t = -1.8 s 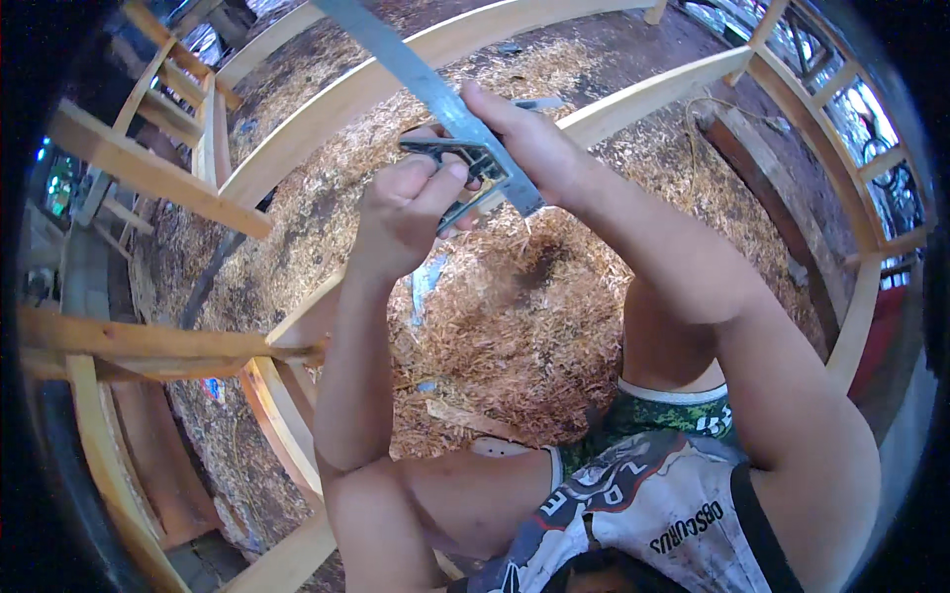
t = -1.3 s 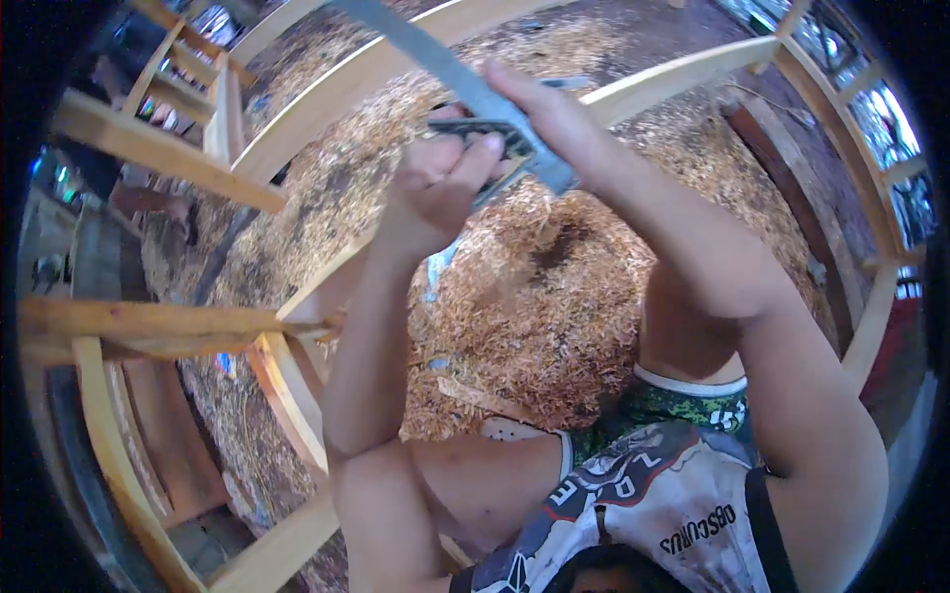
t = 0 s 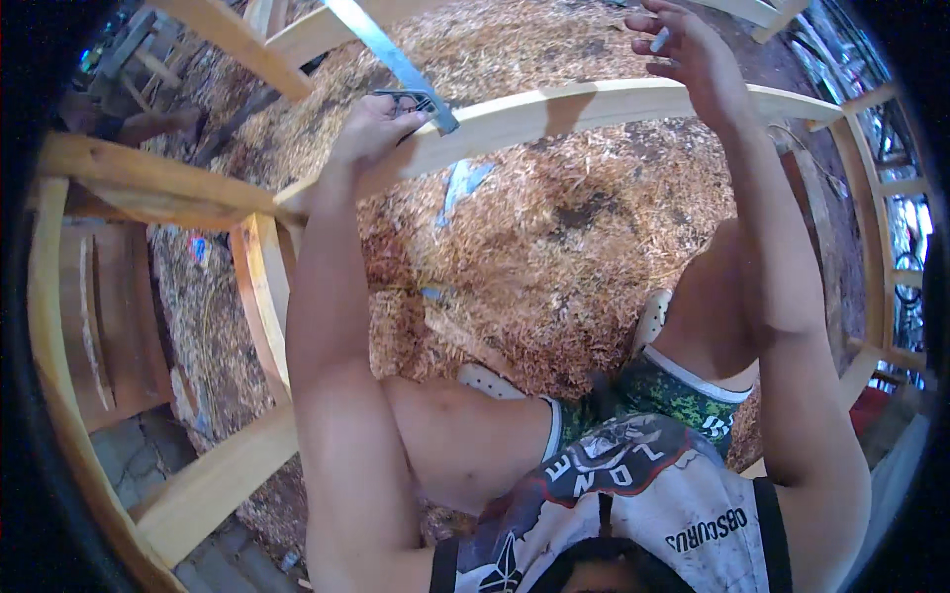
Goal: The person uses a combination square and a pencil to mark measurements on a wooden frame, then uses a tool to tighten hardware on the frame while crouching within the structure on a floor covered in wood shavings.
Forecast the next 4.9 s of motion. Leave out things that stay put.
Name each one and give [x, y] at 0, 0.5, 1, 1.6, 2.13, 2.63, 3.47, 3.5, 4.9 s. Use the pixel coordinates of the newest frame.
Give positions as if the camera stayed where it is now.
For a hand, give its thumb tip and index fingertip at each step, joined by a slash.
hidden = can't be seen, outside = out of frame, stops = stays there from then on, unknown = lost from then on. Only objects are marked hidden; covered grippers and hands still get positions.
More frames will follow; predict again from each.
metal combination square: [408, 79] [425, 96] [435, 93] [441, 86] [439, 89] [439, 89] [441, 86] stops
clear pen with black tip: [659, 39] [580, 53] [521, 163] [489, 155] [492, 158] [488, 156] [486, 151] [487, 152] [469, 158]
left hand: [424, 113]/[415, 110] [423, 126]/[410, 122] [425, 127]/[407, 133] [431, 122]/[412, 127] [430, 125]/[409, 127] [428, 123]/[409, 129] [429, 123]/[411, 126] stops
right hand: [670, 24]/[648, 7] [585, 67]/[575, 75] [511, 148]/[509, 163] [483, 140]/[471, 151] [475, 141]/[466, 150] [476, 142]/[466, 152] [474, 137]/[465, 146] [475, 136]/[464, 145] [471, 162]/[465, 165]

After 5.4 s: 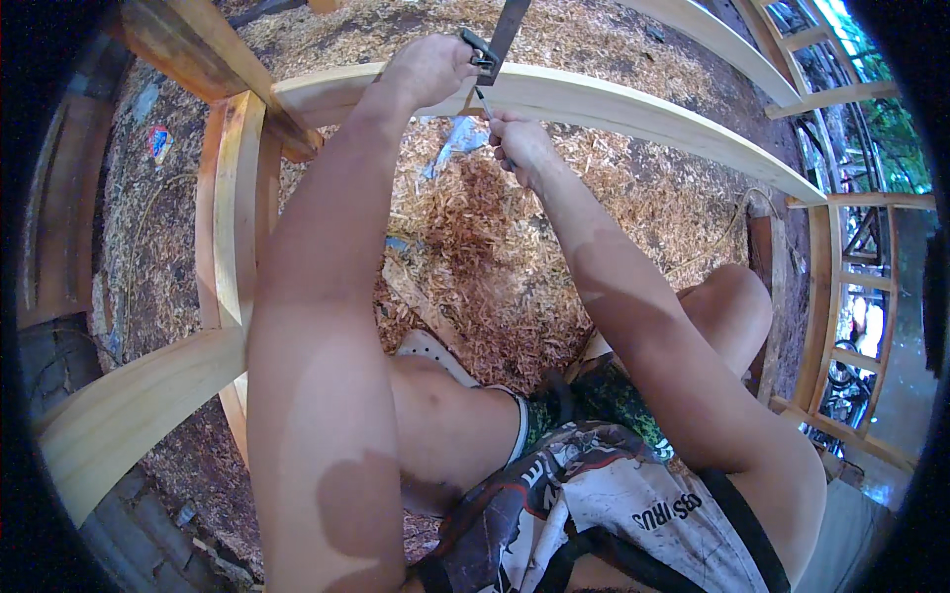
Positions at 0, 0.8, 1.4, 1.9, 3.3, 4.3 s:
clear pen with black tip: [490, 116] [509, 117] [509, 118] [505, 118] [495, 121] [497, 120]
right hand: [490, 121]/[478, 121] [506, 120]/[497, 116] [508, 121]/[498, 122] [506, 119]/[495, 118] [493, 119]/[483, 116] [494, 119]/[484, 115]

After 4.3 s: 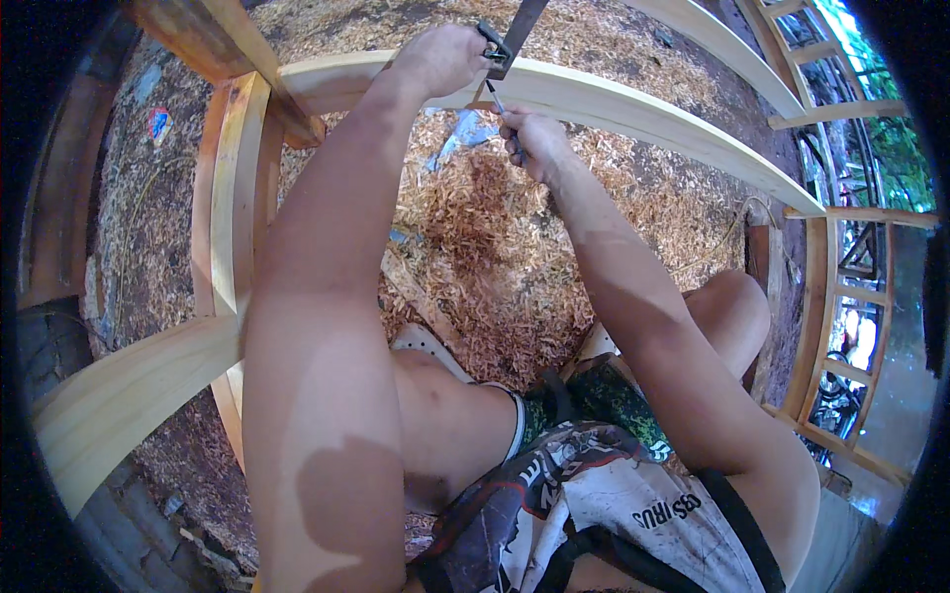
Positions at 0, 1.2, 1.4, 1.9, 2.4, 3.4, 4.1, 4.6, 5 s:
metal combination square: [517, 34] [583, 68] [622, 82] [614, 68] [616, 60] [307, 14] [296, 33] [276, 48] [278, 41]
clear pen with black tip: [505, 116] [607, 78] [633, 94] [642, 84] [651, 74] [571, 96] [453, 167] [379, 141] [322, 125]
left hand: [493, 59]/[466, 55] [561, 96]/[539, 91] [596, 125]/[577, 117] [596, 126]/[583, 120] [615, 131]/[591, 126] [326, 33]/[315, 45] [342, 34]/[334, 58] [323, 40]/[328, 55] [333, 39]/[333, 57]
right hand: [502, 114]/[491, 110] [598, 77]/[575, 70] [622, 79]/[595, 63] [616, 75]/[593, 74] [622, 49]/[593, 40] [539, 112]/[523, 102] [456, 193]/[449, 181] [403, 186]/[396, 179] [330, 138]/[324, 139]

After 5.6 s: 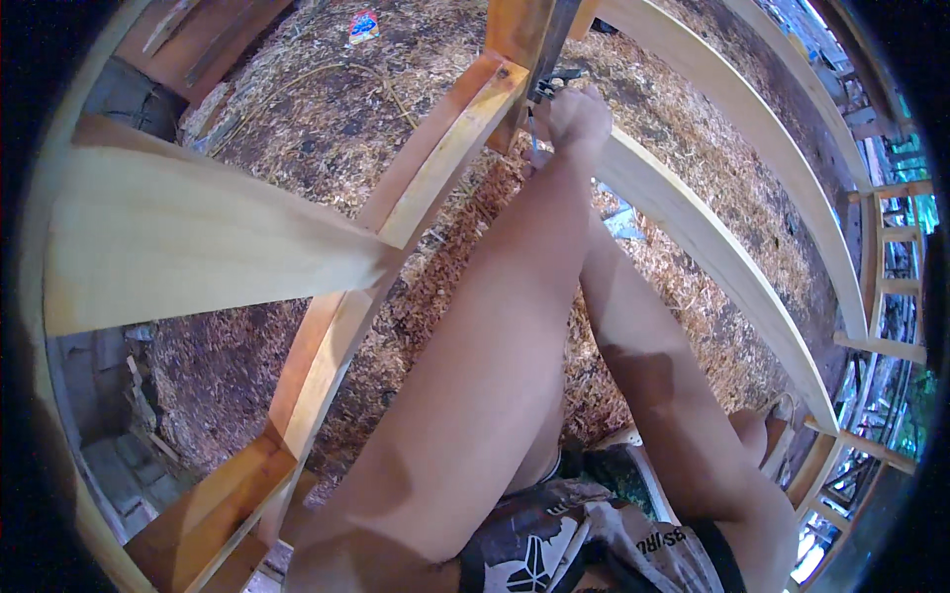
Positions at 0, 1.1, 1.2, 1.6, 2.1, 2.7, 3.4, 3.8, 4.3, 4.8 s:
metal combination square: [548, 56] [539, 54] [551, 59] [547, 58] [567, 64] [658, 96] [592, 33] [658, 48] [698, 334] [871, 456]
clear pen with black tip: [533, 148] [522, 124] [533, 127] [526, 133] [546, 135] hidden hidden hidden hidden hidden
left hand: [591, 85]/[581, 102] [578, 82]/[572, 97] [587, 86]/[579, 101] [589, 96]/[580, 102] [606, 111]/[596, 107] [706, 92]/[689, 89] [622, 74]/[603, 89] [669, 72]/[651, 78] [689, 378]/[654, 380] [857, 486]/[843, 498]
right hand: [538, 148]/[530, 147] [512, 137]/[512, 149] [520, 137]/[523, 149] [515, 140]/[518, 150] [535, 146]/[537, 159] [648, 362]/[645, 328] [648, 406]/[648, 386] [685, 413]/[683, 396] [763, 429]/[755, 426] outside

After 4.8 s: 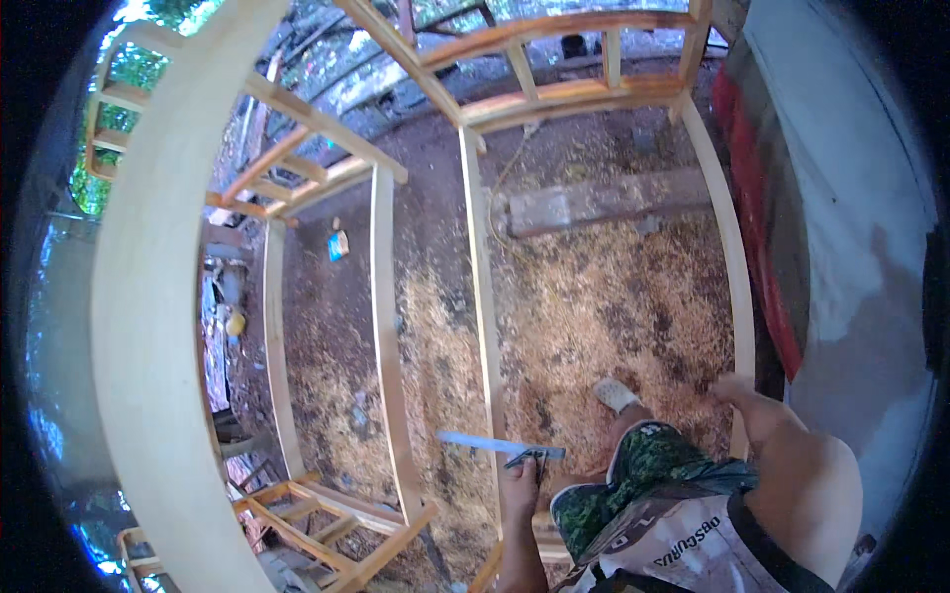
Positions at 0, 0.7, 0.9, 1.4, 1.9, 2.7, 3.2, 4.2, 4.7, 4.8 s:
metal combination square: [509, 448] [424, 383] [408, 306] [420, 51] outside outside outside outside outside outside
clear pen with black tip: hidden [643, 249] [606, 182] outside outside outside outside outside outside outside
left hand: [529, 453]/[541, 459] [446, 385]/[456, 389] [436, 308]/[446, 320] [442, 67]/[439, 72] outside outside outside outside outside outside
right hand: [707, 378]/[711, 378] [628, 237]/[636, 261] [592, 167]/[591, 185] outside outside outside outside outside outside outside

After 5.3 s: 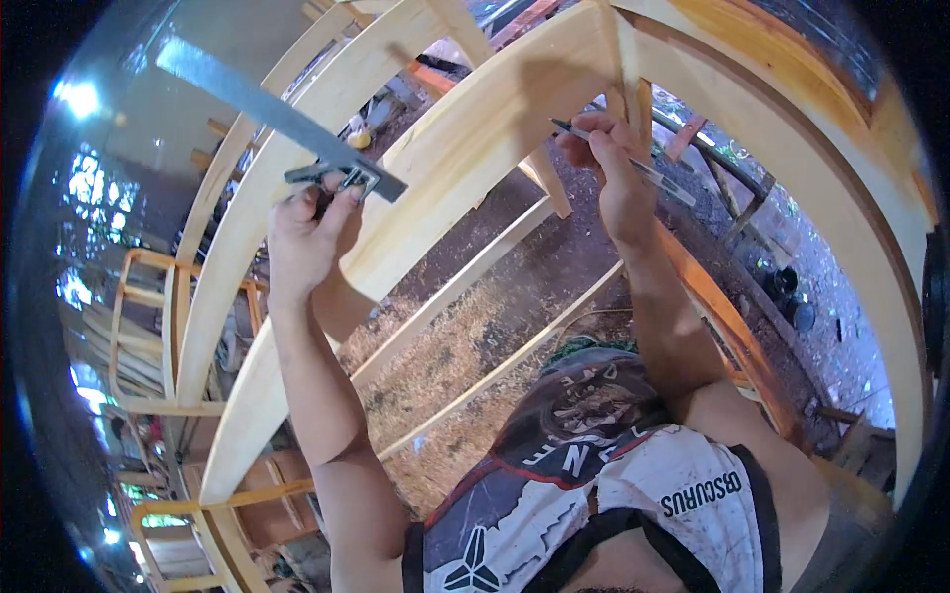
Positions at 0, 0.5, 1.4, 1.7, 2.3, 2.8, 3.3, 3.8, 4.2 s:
metal combination square: [315, 142] [356, 126] [364, 127] [365, 127] [364, 123] [376, 119] stops
clear pen with black tip: [623, 160] [508, 177] [492, 181] [494, 179] [496, 181] [498, 195] [493, 196] [507, 188] [508, 186]
left hand: [355, 188]/[351, 189] [374, 166]/[365, 165] [381, 164]/[368, 164] [381, 166]/[365, 166] [379, 163]/[366, 156] [388, 154]/[373, 148] [388, 160]/[372, 158] [389, 158]/[371, 158] [388, 157]/[375, 150]
right hand: [599, 128]/[576, 118] [459, 167]/[457, 150] [445, 167]/[446, 158] [446, 166]/[451, 161] [452, 171]/[452, 168] [456, 184]/[453, 174] [454, 184]/[446, 177] [467, 170]/[462, 162] [469, 170]/[463, 161]

